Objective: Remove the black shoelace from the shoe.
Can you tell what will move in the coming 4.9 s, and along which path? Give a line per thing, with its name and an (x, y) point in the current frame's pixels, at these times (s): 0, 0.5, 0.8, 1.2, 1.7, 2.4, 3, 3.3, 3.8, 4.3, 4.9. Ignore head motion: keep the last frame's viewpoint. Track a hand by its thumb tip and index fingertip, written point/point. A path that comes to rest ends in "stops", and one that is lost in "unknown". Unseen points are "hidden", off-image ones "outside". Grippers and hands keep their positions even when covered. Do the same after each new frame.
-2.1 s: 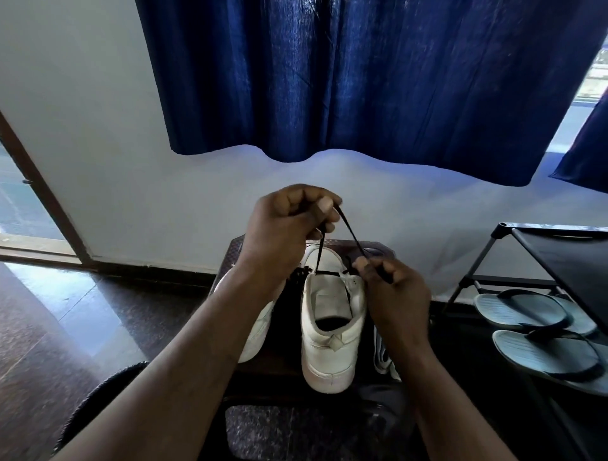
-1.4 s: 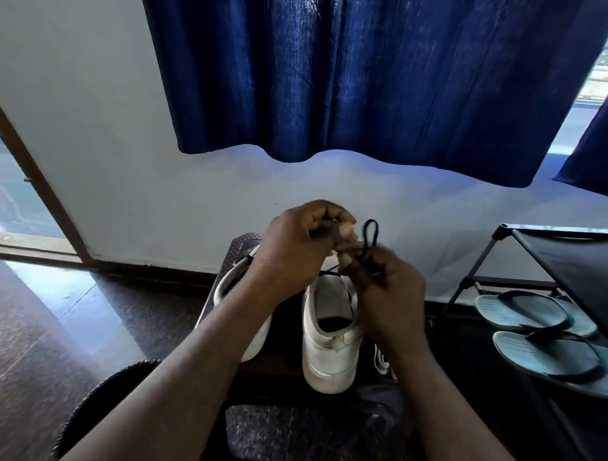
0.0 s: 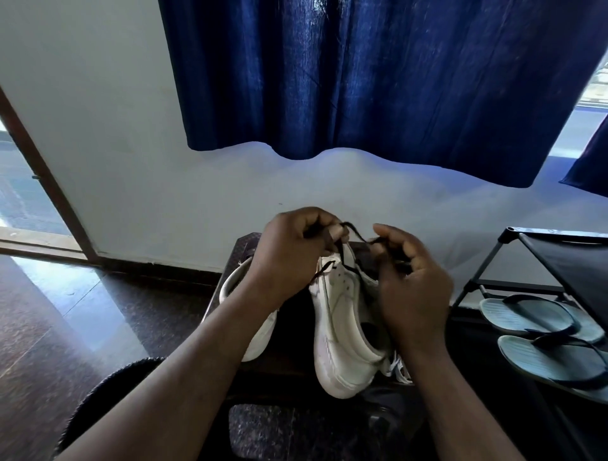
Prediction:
white sneaker: (346, 323) (334, 328) (333, 323) (336, 327) (334, 324) (335, 326) (336, 326) (336, 329) (339, 329) (338, 328) (344, 331)
black shoelace: (351, 238) (359, 264) (365, 249) (424, 218) (358, 238) (420, 227) (368, 248) (379, 250) (391, 251) (376, 262) (394, 236)
left hand: (334, 233)/(341, 238) (355, 252)/(362, 248) (335, 240)/(343, 245) (361, 269)/(370, 261) (347, 222)/(359, 217) (365, 268)/(383, 252) (356, 242)/(369, 233) (347, 272)/(365, 251) (346, 269)/(358, 262) (339, 263)/(352, 237) (363, 272)/(368, 268)
right hand: (376, 247)/(376, 229) (339, 266)/(334, 262) (362, 247)/(353, 255) (405, 213)/(386, 212) (356, 261)/(346, 251) (430, 214)/(418, 218) (362, 263)/(353, 269) (374, 245)/(364, 260) (385, 243)/(376, 252) (365, 263)/(354, 260) (396, 234)/(383, 234)

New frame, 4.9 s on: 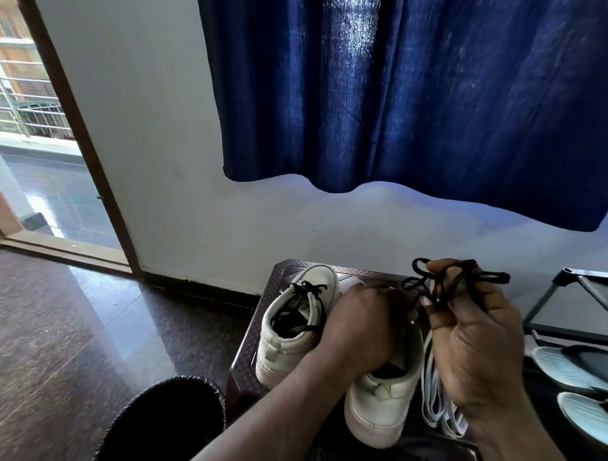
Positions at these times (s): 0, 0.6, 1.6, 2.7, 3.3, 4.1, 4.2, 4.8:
white sneaker: (388, 373) (385, 377) (386, 368) (386, 369) (385, 369) (368, 378) stops
black shoelace: (447, 278) (409, 298) (444, 300) (425, 316) (440, 288) (382, 315) (362, 329) (180, 369)
left hand: (408, 311)/(412, 307) (396, 280)/(398, 278) (384, 311)/(394, 306) (388, 312)/(386, 298) (383, 308)/(390, 291) (368, 312)/(373, 306) (338, 326)/(343, 317) (169, 377)/(181, 361)
right hand: (448, 276)/(436, 277) (394, 304)/(386, 287) (432, 303)/(422, 316) (428, 325)/(423, 311) (438, 287)/(422, 293) (373, 322)/(384, 301) (347, 337)/(352, 319) (182, 372)/(182, 366)

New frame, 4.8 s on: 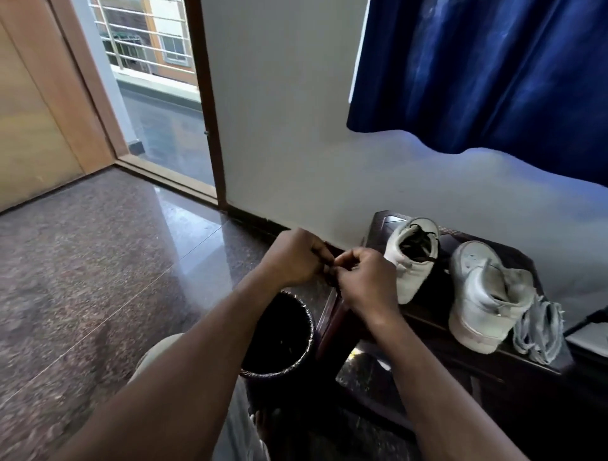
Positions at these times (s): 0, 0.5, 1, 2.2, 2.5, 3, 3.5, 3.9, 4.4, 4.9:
white sneaker: (412, 259) (412, 259) (412, 259) (422, 273) (427, 261) (442, 276) (438, 276) (438, 276) (436, 277) (431, 278)
black shoelace: (421, 241) (421, 241) (421, 241) (428, 253) (446, 215) (428, 211) (427, 218) (454, 242) (474, 242) (449, 251)
left hand: (323, 271)/(333, 262) (272, 264)/(275, 259) (343, 245)/(358, 244) (471, 226)/(460, 233) (454, 183)/(452, 178) (425, 175)/(424, 162) (372, 191)/(391, 182) (427, 229)/(456, 229) (452, 248)/(460, 241) (448, 249)/(455, 248)
right hand: (331, 269)/(334, 265) (287, 276)/(289, 270) (355, 258)/(358, 253) (449, 260)/(454, 234) (483, 234)/(485, 232) (478, 230)/(480, 228) (518, 236)/(518, 230) (495, 245)/(492, 225) (477, 253)/(498, 222) (454, 257)/(470, 243)

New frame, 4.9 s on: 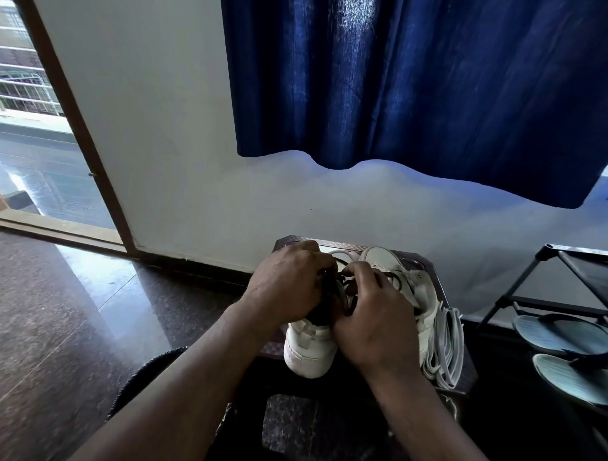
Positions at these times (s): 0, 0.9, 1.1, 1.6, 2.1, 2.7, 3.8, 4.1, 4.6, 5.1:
black shoelace: (338, 278) (339, 274) (322, 278) (311, 280) (310, 279) (311, 291) (290, 278) (298, 286) (322, 282) (313, 279)
left hand: (324, 281)/(336, 277) (331, 273)/(333, 277) (325, 269)/(314, 277) (312, 266)/(308, 265) (309, 257)/(296, 265) (331, 267)/(318, 259) (270, 225)/(266, 234) (280, 266)/(282, 257) (308, 277)/(296, 283) (301, 272)/(295, 280)
right hand: (330, 291)/(345, 270) (339, 289)/(350, 277) (341, 293)/(346, 283) (342, 291)/(346, 281) (343, 291)/(346, 279) (342, 290)/(348, 278) (345, 293)/(347, 278) (343, 292)/(340, 270) (322, 292)/(315, 272) (331, 278)/(336, 281)

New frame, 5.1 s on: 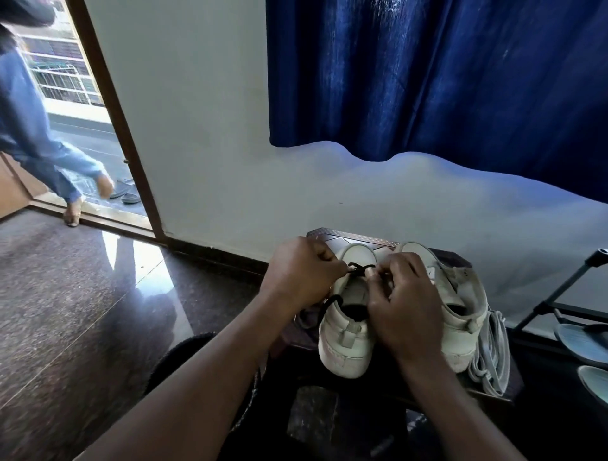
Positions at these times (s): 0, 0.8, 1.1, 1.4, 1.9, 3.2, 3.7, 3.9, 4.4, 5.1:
white sneaker: (348, 313) (352, 312) (349, 312) (352, 312) (350, 312) (354, 311) (352, 311) (353, 312) (331, 315) (330, 315)
black shoelace: (353, 272) (353, 272) (352, 270) (365, 267) (356, 268) (380, 271) (414, 252) (397, 259) (367, 278) (357, 279)
left hand: (341, 264)/(334, 272) (339, 268)/(340, 274) (337, 267)/(341, 274) (338, 265)/(343, 271) (340, 267)/(342, 272) (342, 265)/(341, 272) (337, 266)/(336, 272) (347, 266)/(342, 268) (343, 271)/(356, 266) (347, 275)/(350, 271)
right hand: (372, 273)/(378, 276) (370, 256)/(376, 250) (361, 266)/(365, 267) (400, 232)/(406, 238) (365, 257)/(370, 257) (409, 233)/(408, 237) (439, 230)/(425, 237) (424, 235)/(411, 246) (360, 281)/(368, 269) (358, 281)/(372, 288)

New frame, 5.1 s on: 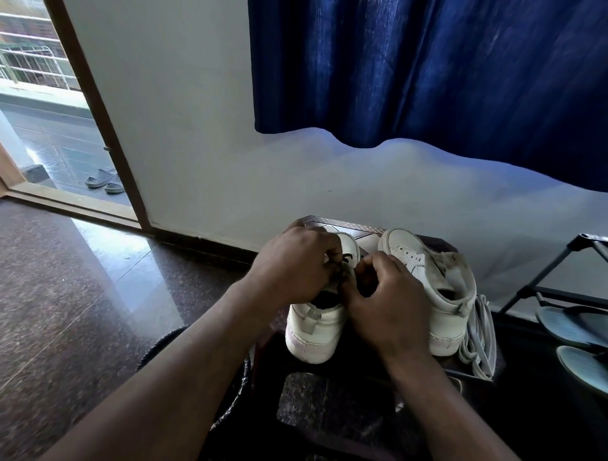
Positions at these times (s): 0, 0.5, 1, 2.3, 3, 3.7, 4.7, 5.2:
white sneaker: (317, 302) (337, 303) (333, 301) (334, 303) (333, 302) (334, 300) (331, 297) (324, 306)
black shoelace: (344, 266) (345, 256) (332, 250) (344, 255) (343, 259) (346, 253) (324, 259) (341, 260)
left hand: (334, 262)/(338, 258) (347, 256)/(346, 238) (344, 251)/(335, 245) (349, 256)/(346, 240) (340, 252)/(342, 255) (339, 228)/(340, 238) (296, 244)/(310, 240) (330, 261)/(321, 259)
right hand: (344, 268)/(359, 275) (357, 263)/(372, 266) (358, 261)/(371, 260) (359, 263)/(373, 260) (358, 264)/(371, 260) (360, 265)/(372, 262) (364, 273)/(366, 254) (341, 268)/(333, 256)

